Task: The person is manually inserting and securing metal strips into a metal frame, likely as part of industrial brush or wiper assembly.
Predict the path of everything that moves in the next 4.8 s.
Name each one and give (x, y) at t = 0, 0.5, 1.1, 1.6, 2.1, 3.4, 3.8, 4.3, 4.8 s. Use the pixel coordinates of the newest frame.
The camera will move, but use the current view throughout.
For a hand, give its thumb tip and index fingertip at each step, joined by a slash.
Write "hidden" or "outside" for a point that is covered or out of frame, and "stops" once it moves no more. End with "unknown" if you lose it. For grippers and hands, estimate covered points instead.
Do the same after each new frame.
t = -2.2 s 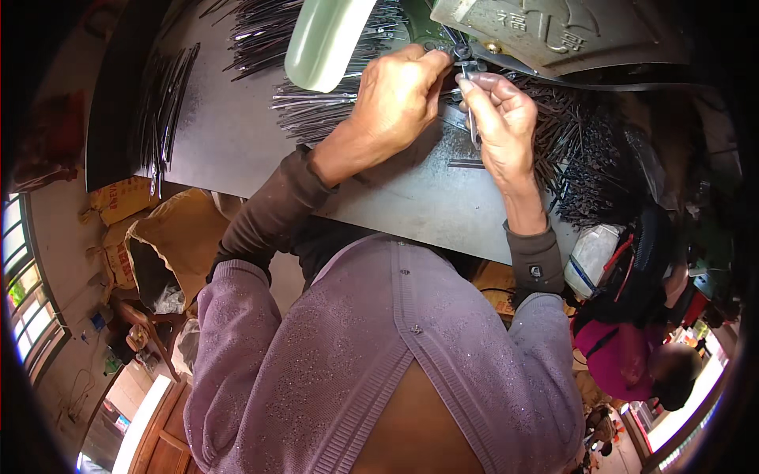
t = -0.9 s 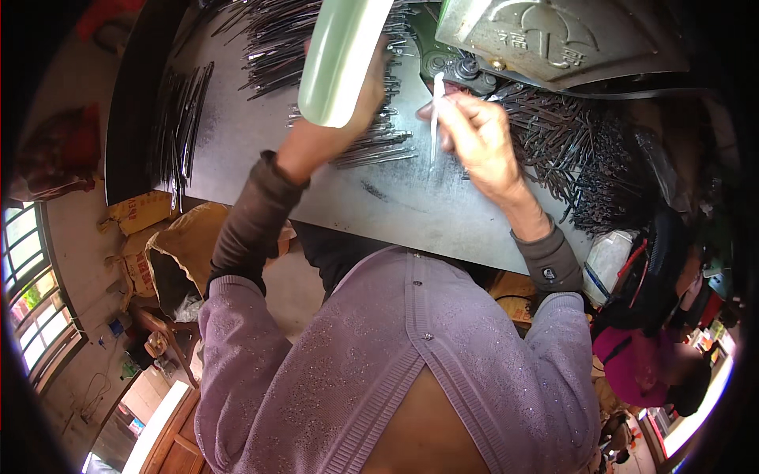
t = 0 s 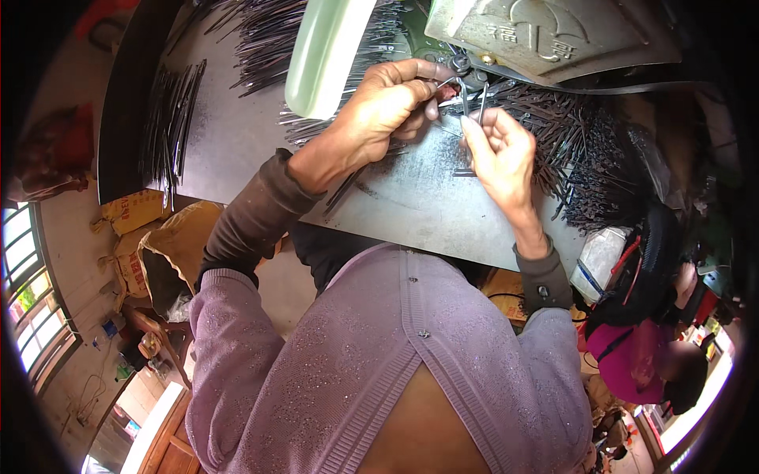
long hinged metal rib: (385, 152) (381, 153) (408, 123) (447, 74) (442, 129) (441, 136) (465, 135) (419, 129) (404, 105)
short metal link strip: (472, 113) (465, 104) (468, 101) (472, 105) (479, 110) (474, 103) (482, 104) (471, 127) (437, 102)
left hand: (432, 87)/(452, 77) (434, 87)/(449, 78) (451, 68)/(466, 63) (443, 66)/(449, 60) (445, 65)/(450, 69) (451, 62)/(454, 59) (454, 63)/(456, 62) (417, 128)/(419, 137) (391, 107)/(387, 127)
right hand: (466, 125)/(468, 132) (459, 103)/(461, 111) (464, 85)/(464, 86) (469, 79)/(461, 90) (466, 109)/(463, 118) (458, 99)/(457, 111) (467, 99)/(463, 109) (483, 113)/(460, 120) (456, 84)/(424, 83)

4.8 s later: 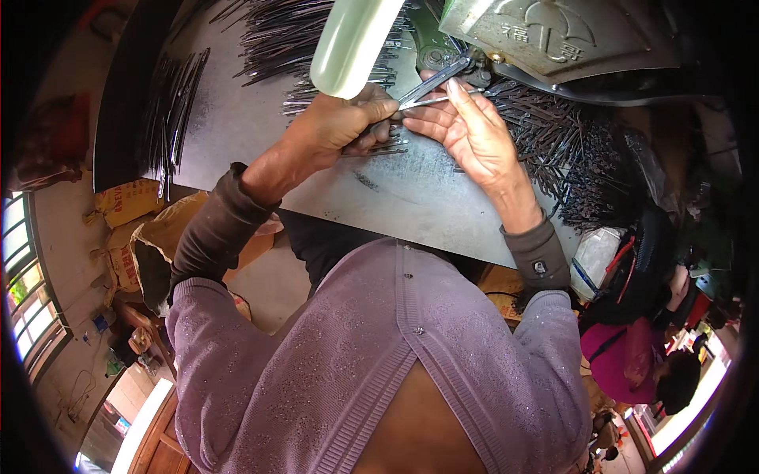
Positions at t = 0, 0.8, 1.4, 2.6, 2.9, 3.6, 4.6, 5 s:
long hinged metal rib: (409, 100) (432, 53) (459, 57) (423, 140) (418, 135) (413, 140) (407, 136) (428, 131)
left hand: (396, 101)/(391, 120) (397, 41)/(409, 48) (415, 41)/(422, 45) (440, 98)/(451, 96) (446, 73)/(448, 83) (452, 85)/(452, 65) (458, 77)/(458, 69) (472, 68)/(463, 53)
right hand: (461, 82)/(430, 79) (531, 73)/(504, 61) (528, 76)/(506, 67) (508, 119)/(509, 111) (465, 87)/(464, 83) (468, 82)/(462, 83) (468, 92)/(456, 113) (465, 98)/(451, 124)

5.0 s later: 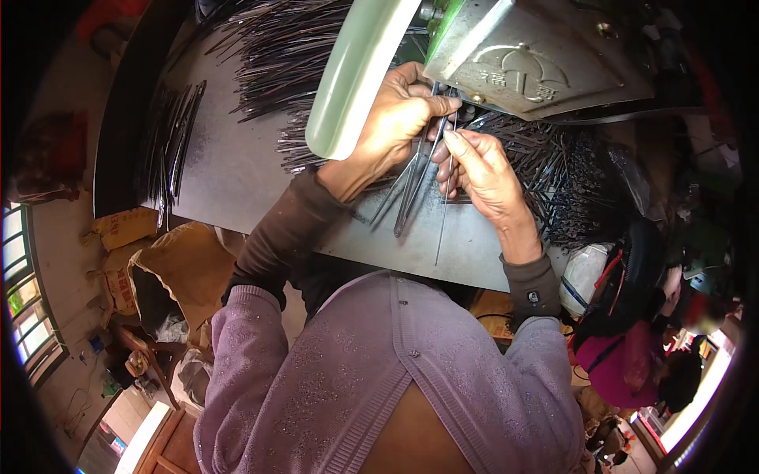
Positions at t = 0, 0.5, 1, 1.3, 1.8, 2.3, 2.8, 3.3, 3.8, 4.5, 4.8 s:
long hinged metal rib: (416, 166) (401, 168) (240, 160) (200, 148) stops
short metal link strip: hidden hidden hidden hidden (481, 178) (450, 146) (454, 145) (457, 132) (458, 136) (443, 148) (449, 175)
short thin metal strip: hidden hidden hidden hidden (386, 184) (436, 137) (444, 101) (447, 90) hidden hidden hidden
left hand: (457, 103)/(448, 89) (456, 102)/(454, 104) (266, 99)/(262, 78) (361, 194)/(359, 182) (370, 191)/(373, 187) (423, 115)/(430, 100) (420, 116)/(438, 100) (424, 109)/(442, 88) (427, 121)/(441, 91) (381, 60)/(396, 51) (412, 131)/(438, 113)
right hand: (450, 134)/(438, 159) (455, 141)/(437, 166) (478, 208)/(477, 194) (477, 190)/(485, 188) (484, 183)/(487, 175) (446, 151)/(446, 148) (452, 137)/(450, 134) (454, 123)/(452, 119) (456, 124)/(453, 120) (445, 131)/(430, 137) (452, 166)/(449, 155)

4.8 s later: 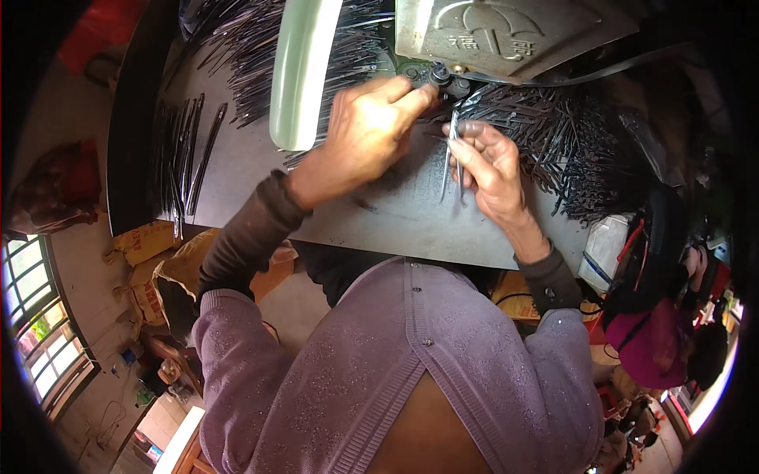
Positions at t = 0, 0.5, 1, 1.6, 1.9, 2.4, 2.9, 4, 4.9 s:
long hinged metal rib: hidden (369, 181) (374, 183) (378, 174) (377, 172) (422, 94) (431, 82) (424, 147) (426, 146)
short metal link strip: (452, 154) (443, 168) (458, 214) (454, 117) (452, 116) (458, 110) stops
left hand: (407, 113)/(430, 91) (405, 134)/(421, 122) (412, 122)/(425, 108) (417, 104)/(431, 93) (419, 98)/(431, 88) (432, 81)/(444, 73) (425, 75)/(436, 72) (436, 79)/(442, 68) (437, 75)/(440, 66)
right hand: (453, 145)/(449, 134) (449, 157)/(448, 149) (473, 209)/(475, 208) (446, 122)/(448, 126) (446, 119)/(449, 124) (452, 103)/(455, 107) (448, 93)/(446, 101) (443, 107)/(440, 116) (443, 105)/(439, 109)

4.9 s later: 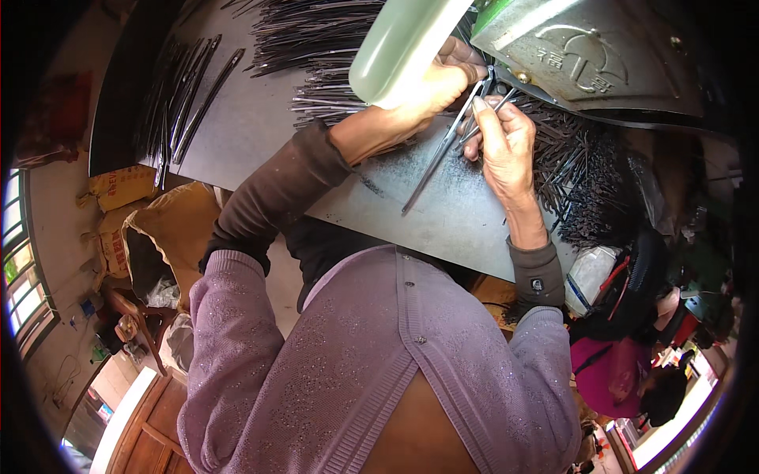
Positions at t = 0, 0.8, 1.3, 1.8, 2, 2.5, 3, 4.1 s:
long hinged metal rib: (448, 140) (459, 152) (475, 155) (424, 145) (426, 131) (413, 116) (466, 66) (470, 67)
short metal link strip: (489, 114) (496, 119) (501, 123) (505, 147) (484, 142) (457, 104) hidden hidden
left hand: (479, 75)/(483, 67) (480, 76)/(484, 82) (475, 82)/(470, 99) (425, 126)/(429, 141) (430, 138)/(428, 141) (414, 128)/(413, 138) (430, 62)/(440, 70) (442, 53)/(453, 60)
right hand: (477, 105)/(470, 107) (486, 104)/(473, 110) (492, 111)/(481, 118) (529, 135)/(492, 140) (512, 135)/(477, 135) (486, 89)/(453, 87) (550, 97)/(530, 82) (546, 97)/(527, 84)

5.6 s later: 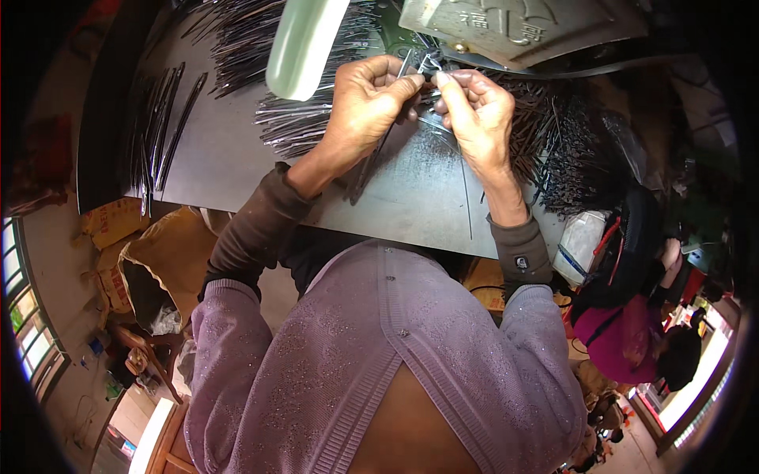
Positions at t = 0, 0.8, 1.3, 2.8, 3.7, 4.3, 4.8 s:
long hinged metal rib: (382, 136) (382, 137) (386, 136) (293, 128) (182, 168) stops
short metal link strip: hidden hidden hidden (466, 159) (448, 127) (444, 89) (450, 99)
short thin metal strip: hidden hidden hidden hidden (392, 118) (427, 67) (429, 56)
left hand: (421, 79)/(423, 77) (427, 73)/(435, 55) (435, 71)/(437, 49) (350, 45)/(351, 34) (367, 128)/(368, 122) (411, 77)/(420, 64) (413, 70)/(427, 51)
right hand: (440, 78)/(436, 80) (451, 65)/(442, 73) (425, 101)/(411, 129) (493, 177)/(489, 172) (449, 146)/(455, 141) (440, 95)/(442, 87) (442, 75)/(440, 71)

